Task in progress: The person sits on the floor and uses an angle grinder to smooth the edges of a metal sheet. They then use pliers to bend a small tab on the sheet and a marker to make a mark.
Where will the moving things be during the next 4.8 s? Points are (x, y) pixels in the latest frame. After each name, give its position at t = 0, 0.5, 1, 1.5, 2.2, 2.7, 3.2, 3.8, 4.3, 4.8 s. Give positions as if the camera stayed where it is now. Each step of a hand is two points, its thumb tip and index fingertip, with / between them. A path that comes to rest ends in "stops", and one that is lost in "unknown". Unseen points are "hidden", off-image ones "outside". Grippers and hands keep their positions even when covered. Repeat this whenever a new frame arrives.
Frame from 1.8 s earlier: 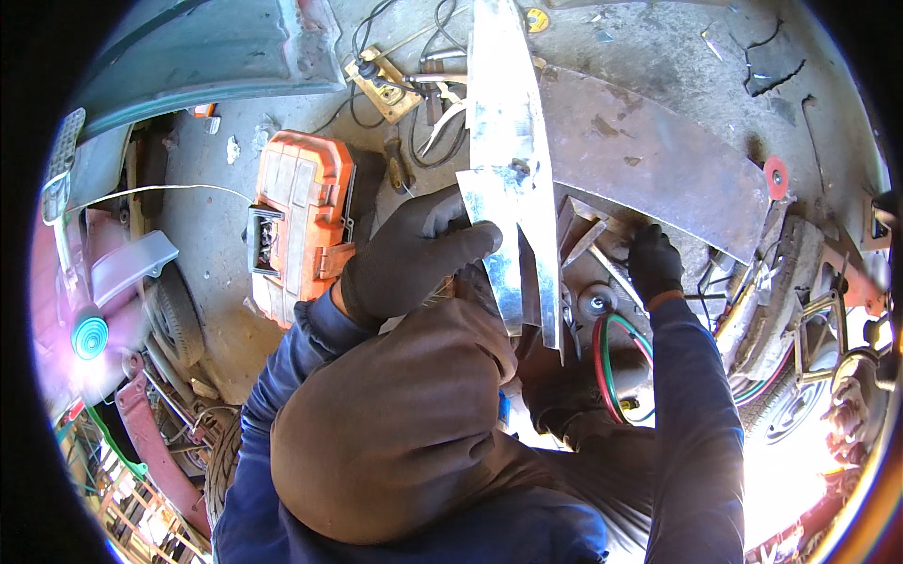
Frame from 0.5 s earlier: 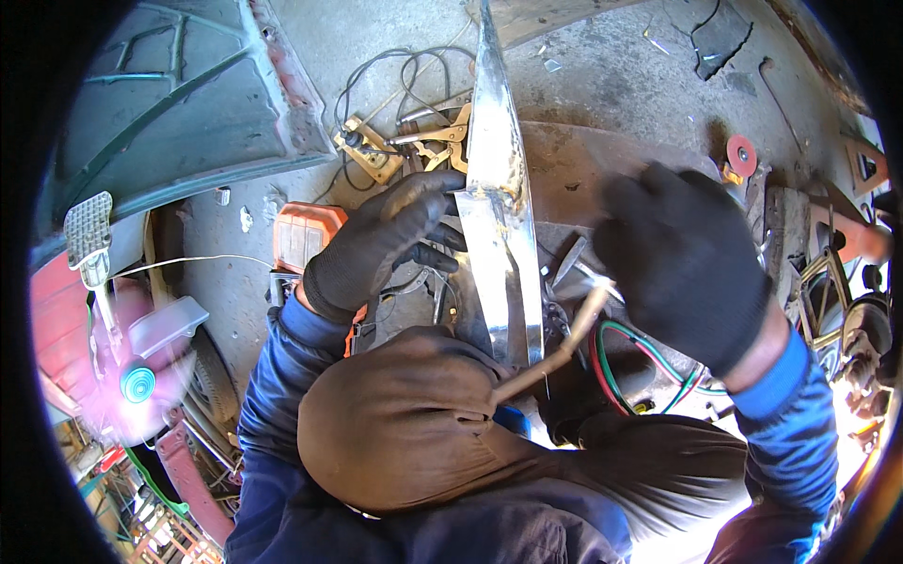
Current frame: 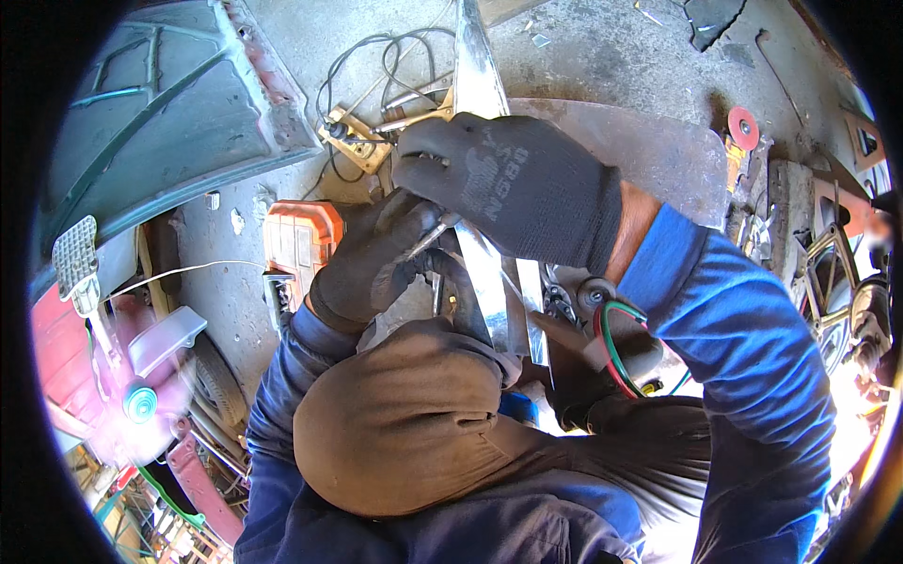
shiny tapered sheet metal panel: (483, 96) (485, 181) (479, 169) (471, 170) (460, 165) (467, 167) (474, 177) (480, 180) (489, 176) (488, 176)
steel try square: (533, 313) (475, 238) (485, 237) (486, 261) (463, 254) (464, 247) (459, 243) (451, 227) (455, 216) (454, 216)
pointed scriber with dark handle: (430, 237) (577, 253) (550, 343) (608, 318) (554, 300) (555, 286) (546, 270) (533, 278) stops
left hand: (433, 252)/(448, 201) (425, 238)/(444, 196) (434, 240)/(449, 198) (449, 260)/(467, 225) (439, 261)/(455, 227) (447, 252)/(458, 235) (434, 255)/(455, 229) (451, 236)/(457, 241) (460, 242)/(468, 237) (456, 242)/(463, 232)
right hand: (450, 199)/(417, 175) (572, 253)/(560, 204) (552, 335)/(545, 274) (564, 329)/(551, 326) (526, 307)/(535, 308) (517, 297)/(540, 301) (505, 293)/(521, 285) (501, 294)/(510, 270) (505, 298)/(510, 267) (503, 299)/(508, 277)

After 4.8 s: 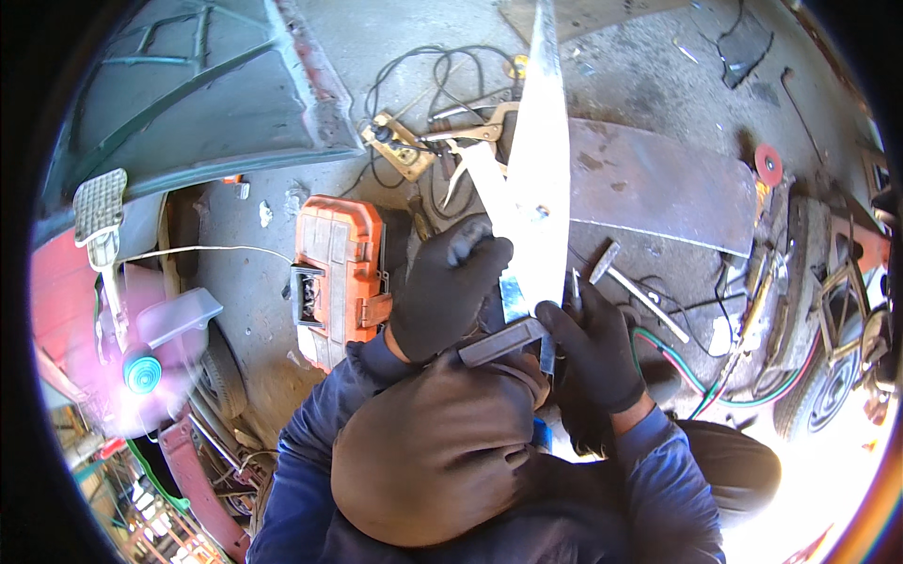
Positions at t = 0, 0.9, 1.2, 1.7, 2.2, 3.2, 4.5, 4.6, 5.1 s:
pointed scriber with dark handle: (576, 293) (572, 295) (571, 296) (572, 298) (573, 301) (564, 299) (559, 297) (561, 298) (674, 312)
left hand: (504, 250)/(510, 242) (494, 236)/(498, 224) (487, 239)/(497, 223) (498, 229)/(500, 244) (514, 267)/(519, 263) (504, 262)/(507, 253) (507, 256)/(502, 212) stops
right hand: (544, 312)/(547, 292) (538, 310)/(546, 281) (538, 308)/(547, 283) (540, 311)/(547, 287) (540, 312)/(544, 293) (533, 314)/(538, 290) (525, 314)/(537, 283) (527, 314)/(538, 280) (627, 342)/(634, 291)

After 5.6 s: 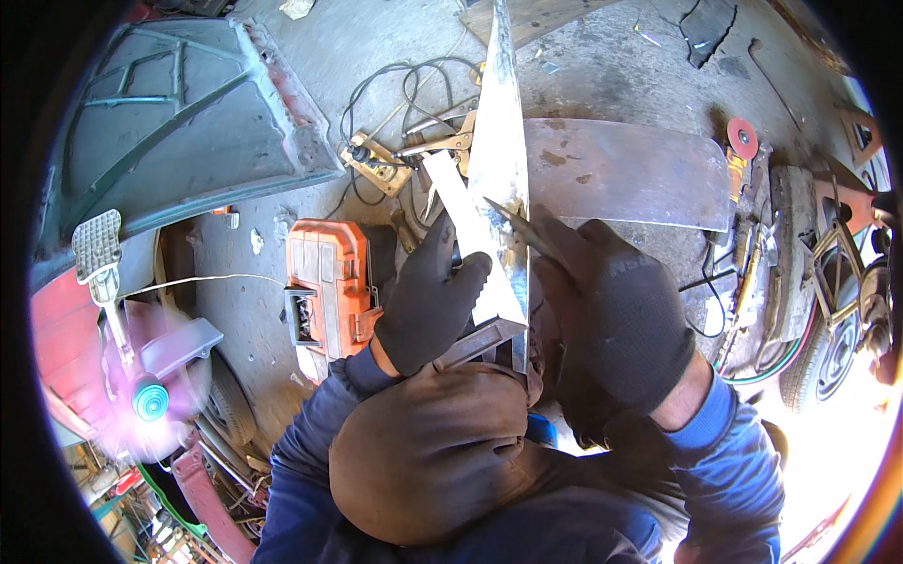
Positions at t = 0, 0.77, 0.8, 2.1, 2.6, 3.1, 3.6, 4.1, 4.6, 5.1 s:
shiny tapered sheet metal panel: (501, 176) (498, 182) (498, 183) (497, 192) (489, 194) (488, 197) (463, 209) (391, 157) (504, 153) (601, 23)
steel try square: (474, 237) (470, 245) (470, 246) (449, 221) (294, 204) hidden hidden hidden hidden hidden
pointed scriber with dark handle: (522, 228) (498, 234) (498, 234) (536, 313) (531, 299) (529, 304) (628, 269) (691, 245) stops
left hand: (483, 261)/(475, 226) (476, 266)/(475, 233) (476, 266)/(475, 233) (434, 238)/(443, 213) (258, 224)/(285, 197) (413, 225)/(433, 207) (447, 237)/(450, 206) (356, 152)/(371, 126) (417, 40)/(470, 38) (490, 29)/outside
right hand: (555, 272)/(545, 222) (541, 287)/(536, 260) (542, 291)/(539, 267) (507, 358)/(531, 313) (510, 327)/(538, 286) (511, 328)/(536, 299) (601, 302)/(615, 296) (810, 362)/(816, 343) (770, 488)/(778, 457) (556, 358)/(561, 341)

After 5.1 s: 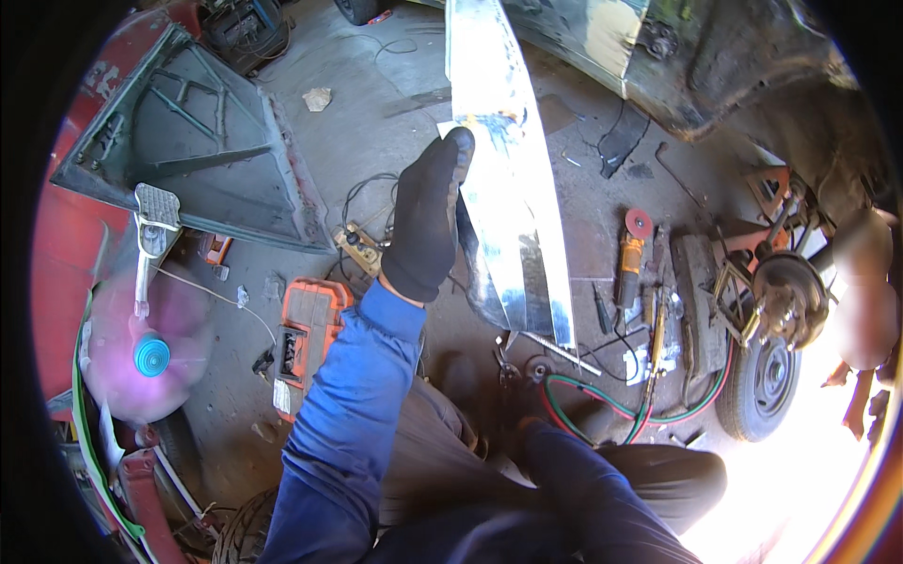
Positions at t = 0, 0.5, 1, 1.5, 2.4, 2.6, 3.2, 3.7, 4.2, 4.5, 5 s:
shiny tapered sheet metal panel: (505, 162) (499, 153) (496, 149) (507, 217) (509, 268) (500, 267) stops
blue-handled tin snips: (505, 369) (505, 369) (513, 365) (590, 407) (519, 357) (514, 354) (511, 350) (518, 342) (507, 339) (504, 341) (509, 335)
left hand: (468, 165)/(471, 137) (455, 168)/(474, 152) (454, 155)/(472, 146) (476, 202)/(486, 184) (496, 280)/(485, 281) (490, 320)/(481, 324) (476, 305)/(468, 305) (476, 302)/(469, 311) (461, 316)/(468, 305) (474, 306)/(474, 300) (479, 296)/(479, 288)
right hand: (498, 415)/(502, 403) (495, 426)/(499, 414) (505, 409)/(504, 395) (591, 492)/(581, 441) (512, 419)/(506, 400) (506, 415)/(501, 390) (506, 410)/(502, 393) (507, 404)/(502, 384) (495, 400)/(491, 372) (495, 400)/(493, 365) (498, 396)/(494, 377)

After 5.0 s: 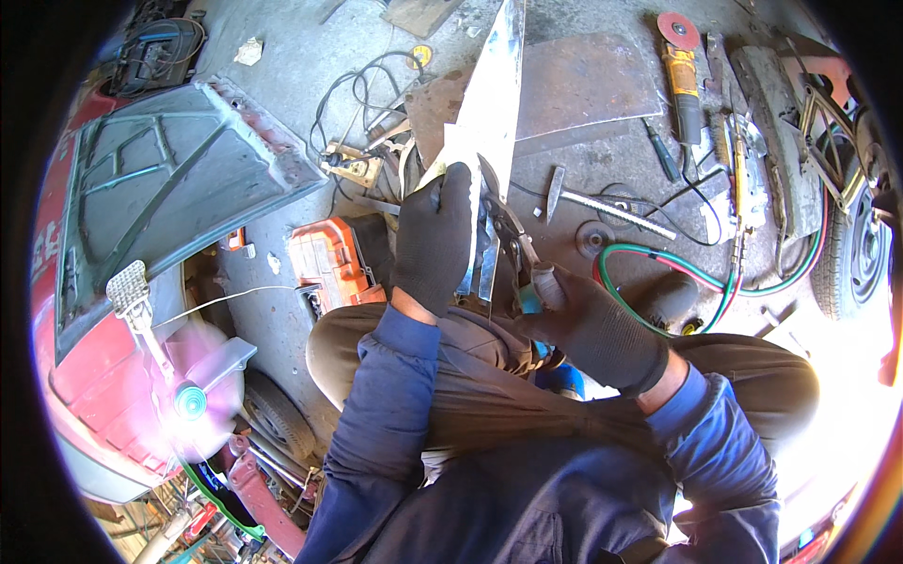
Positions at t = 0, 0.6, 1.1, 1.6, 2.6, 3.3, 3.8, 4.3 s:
shiny tapered sheet metal panel: (487, 134) (486, 132) (487, 132) (488, 129) (485, 121) (493, 117) (494, 112) (499, 108)
blue-handled tin snips: (514, 237) (513, 233) (514, 229) (516, 226) (506, 217) (511, 209) (506, 203) (506, 202)
left hand: (465, 186)/(466, 173) (467, 190)/(467, 169) (472, 181)/(474, 191) (465, 199)/(469, 179) (462, 199)/(471, 174) (468, 200)/(475, 178) (457, 179)/(480, 199) (454, 170)/(482, 197)
right hand: (519, 327)/(513, 295) (517, 313)/(520, 290) (516, 307)/(519, 288) (512, 299)/(519, 286) (501, 303)/(498, 287) (505, 292)/(505, 280) (503, 280)/(501, 275) (499, 285)/(497, 272)

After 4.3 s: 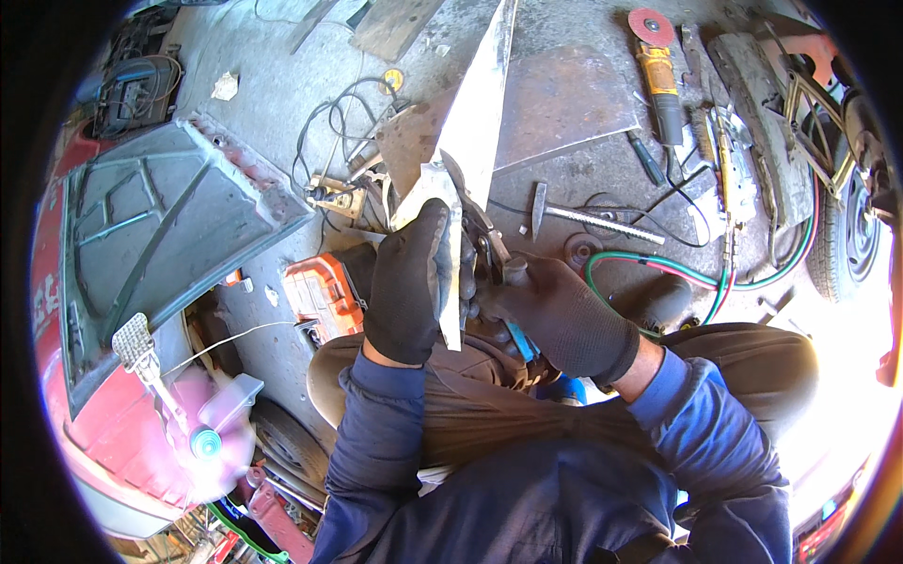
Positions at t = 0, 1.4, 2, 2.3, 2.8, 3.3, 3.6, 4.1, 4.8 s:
shiny tapered sheet metal panel: (468, 141) (462, 143) (464, 141) (463, 140) (464, 135) (471, 133) (469, 132) (472, 157) (454, 191)
blue-handled tin snips: (485, 237) (494, 253) (500, 260) (499, 287) (479, 239) (486, 237) (487, 235) (493, 224) (691, 221)
left hand: (430, 212)/(461, 234) (429, 210)/(397, 208) (440, 208)/(398, 208) (451, 209)/(402, 211) (457, 209)/(412, 211) (467, 208)/(417, 213) (468, 207)/(417, 212) (466, 209)/(421, 213) (442, 210)/(447, 217)
right hand: (485, 321)/(483, 307) (500, 309)/(480, 295) (500, 310)/(483, 301) (486, 304)/(477, 298) (481, 289)/(475, 294) (493, 287)/(480, 293) (493, 280)/(487, 288) (495, 278)/(492, 285) (662, 293)/(632, 252)

